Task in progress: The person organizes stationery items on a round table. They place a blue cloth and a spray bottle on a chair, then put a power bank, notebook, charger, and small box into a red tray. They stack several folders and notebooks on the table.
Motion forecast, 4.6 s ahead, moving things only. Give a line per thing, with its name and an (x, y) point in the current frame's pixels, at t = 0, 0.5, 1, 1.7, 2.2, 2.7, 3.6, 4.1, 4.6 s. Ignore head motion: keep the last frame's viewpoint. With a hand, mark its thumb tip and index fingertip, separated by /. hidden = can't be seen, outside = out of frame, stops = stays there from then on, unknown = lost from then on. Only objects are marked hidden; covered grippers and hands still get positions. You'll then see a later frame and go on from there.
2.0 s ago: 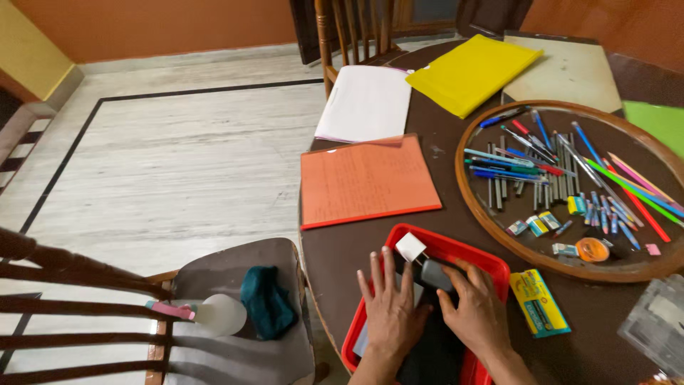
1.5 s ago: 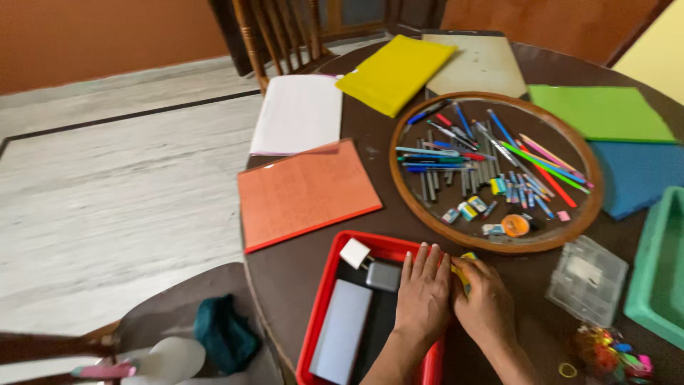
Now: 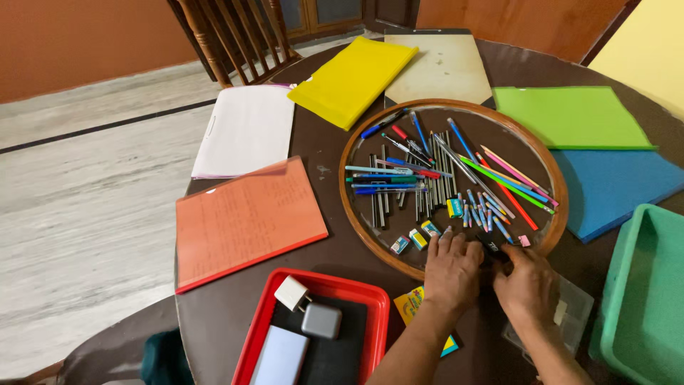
small black device with white logo: (492, 247) (431, 307) (390, 327) (339, 353) stops
left hand: (477, 262)/(476, 244) (406, 302)/(415, 281) (326, 355)/(331, 339) (414, 306)/(414, 299) (497, 288)/(499, 268) (463, 291)/(466, 275) (328, 380)/(324, 373) (380, 307)/(386, 297) (417, 264)/(416, 251)
right hand: (498, 263)/(505, 246) (420, 308)/(422, 281) (342, 354)/(340, 330) (451, 275)/(455, 269) (514, 251)/(518, 238) (481, 287)/(474, 270) (357, 381)/(345, 364) (423, 288)/(426, 280) (456, 270)/(453, 251)

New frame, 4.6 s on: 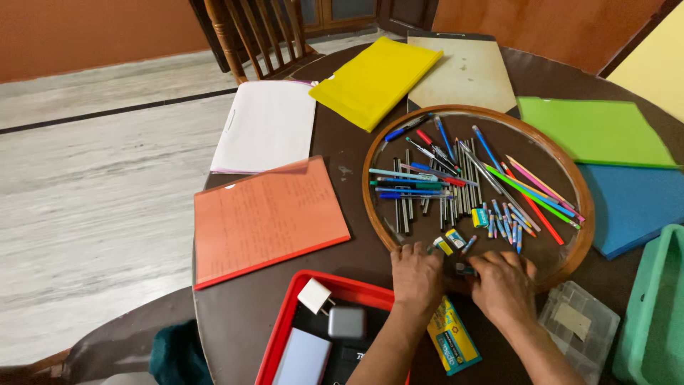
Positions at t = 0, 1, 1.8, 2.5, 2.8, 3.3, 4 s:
left hand: (434, 271)/(433, 257) (452, 264)/(464, 245) (365, 303)/(375, 286) outside/(284, 368) outside outside outside
right hand: (474, 279)/(471, 259) (483, 275)/(477, 269) (399, 297)/(401, 286) (309, 366)/(313, 353) outside/(319, 378) outside outside

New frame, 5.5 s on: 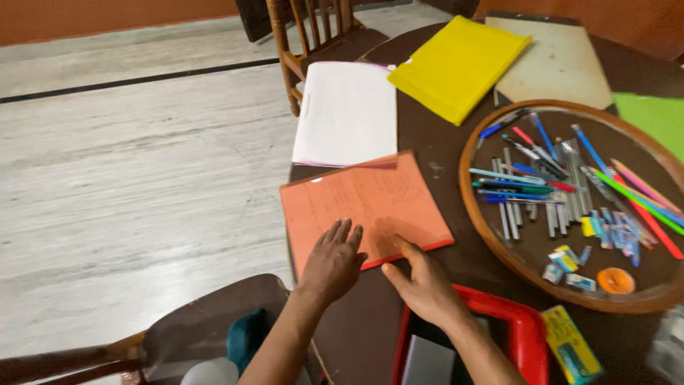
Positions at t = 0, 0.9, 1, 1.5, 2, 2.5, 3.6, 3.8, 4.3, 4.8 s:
orange folder with red spine: (363, 212) (362, 220) (362, 222) (371, 234) (394, 210) (401, 146) (361, 133) (364, 125) (345, 107) (337, 72)
white notebook with purple trim: (347, 114) (347, 114) (347, 114) (347, 114) (347, 114) (347, 114) (339, 63) (339, 46) (308, 62) (397, 10)
left hand: (364, 254)/(357, 224) (345, 223)/(334, 184) (346, 225)/(333, 184) (344, 214)/(331, 184) (350, 180)/(348, 183) (349, 137)/(351, 141) (325, 122)/(307, 108) (324, 108)/(321, 106) (301, 76)/(304, 86) (314, 16)/(307, 37)
right hand: (387, 263)/(399, 234) (381, 241)/(397, 232) (384, 239)/(399, 229) (409, 242)/(420, 233) (451, 209)/(470, 197) (441, 153)/(453, 145) (393, 153)/(404, 144) (393, 146)/(403, 141) (375, 116)/(376, 114) (358, 80)/(354, 92)

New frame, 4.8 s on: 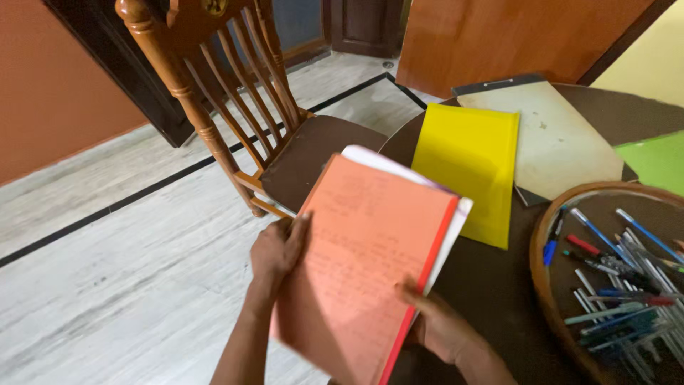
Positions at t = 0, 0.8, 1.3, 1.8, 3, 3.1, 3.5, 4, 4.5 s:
orange folder with red spine: (360, 273) (452, 193) (443, 184) (451, 173) (449, 170) (443, 171) (445, 168) (450, 161) (457, 161)
white notebook with purple trim: (411, 176) (517, 186) (518, 177) (509, 162) (503, 150) (503, 155) (507, 158) (516, 157) (524, 158)
yellow folder: (468, 166) (468, 166) (468, 166) (473, 112) (469, 109) (472, 111) (480, 110) (489, 110) (495, 112)
left hand: (305, 214)/(296, 228) (422, 159)/(405, 148) (406, 154)/(407, 140) (415, 151)/(408, 144) (425, 160)/(409, 143) (422, 156)/(409, 144) (423, 139)/(418, 143) (429, 135)/(420, 132) (428, 138)/(421, 124)
right hand: (399, 286)/(389, 289) (482, 209)/(489, 209) (476, 208)/(498, 205) (489, 201)/(512, 188) (488, 177)/(510, 183) (484, 180)/(508, 187) (477, 173)/(497, 188) (485, 178)/(494, 192) (484, 176)/(492, 193)

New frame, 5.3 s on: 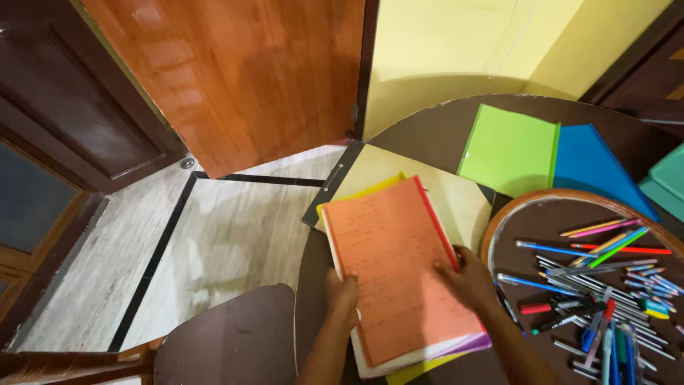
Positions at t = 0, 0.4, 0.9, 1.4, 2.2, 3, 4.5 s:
orange folder with red spine: (400, 269) (382, 247) (383, 227) (393, 222) (401, 214) (402, 206) (484, 265)
white notebook with purple trim: (417, 356) (409, 328) (318, 220) (330, 217) (340, 213) (507, 271) (507, 271)
yellow folder: (369, 189) (435, 325) (433, 300) (349, 166) (341, 175) (551, 328) (551, 328)
left hand: (355, 274)/(349, 270) (348, 257)/(339, 257) (358, 242)/(348, 239) (373, 233)/(364, 227) (390, 232)/(375, 229) (415, 252)/(414, 241) (439, 193)/(459, 180)
right hand: (436, 265)/(454, 250) (432, 270)/(452, 226) (430, 268)/(446, 228) (431, 268)/(453, 242) (429, 286)/(457, 246) (437, 257)/(459, 222) (432, 196)/(463, 195)

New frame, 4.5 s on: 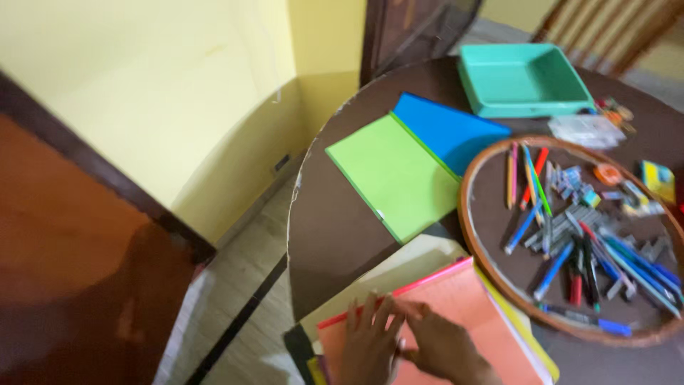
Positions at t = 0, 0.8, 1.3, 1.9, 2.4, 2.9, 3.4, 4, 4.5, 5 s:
light green folder: (395, 175) (395, 175) (395, 175) (395, 175) (393, 193) (394, 192) (409, 173) (411, 172) (412, 160) (460, 188)
blue folder: (449, 128) (449, 128) (449, 128) (449, 128) (449, 128) (449, 128) (449, 128) (449, 128) (473, 134) (566, 127)
left hand: (397, 342)/(399, 312) (410, 202)/(409, 177) (426, 178)/(431, 157) (404, 177)/(419, 161) (405, 186)/(426, 164) (420, 152)/(426, 143) (427, 128)/(430, 122) (425, 129)/(427, 118) (419, 109)/(414, 113) (450, 115)/(460, 129)
right hand: (401, 357)/(410, 314) (419, 214)/(444, 189) (429, 186)/(459, 170) (390, 197)/(415, 184) (398, 201)/(428, 191) (394, 188)/(422, 184) (388, 184)/(414, 185) (395, 174)/(419, 173) (410, 161)/(439, 178) (460, 201)/(452, 199)

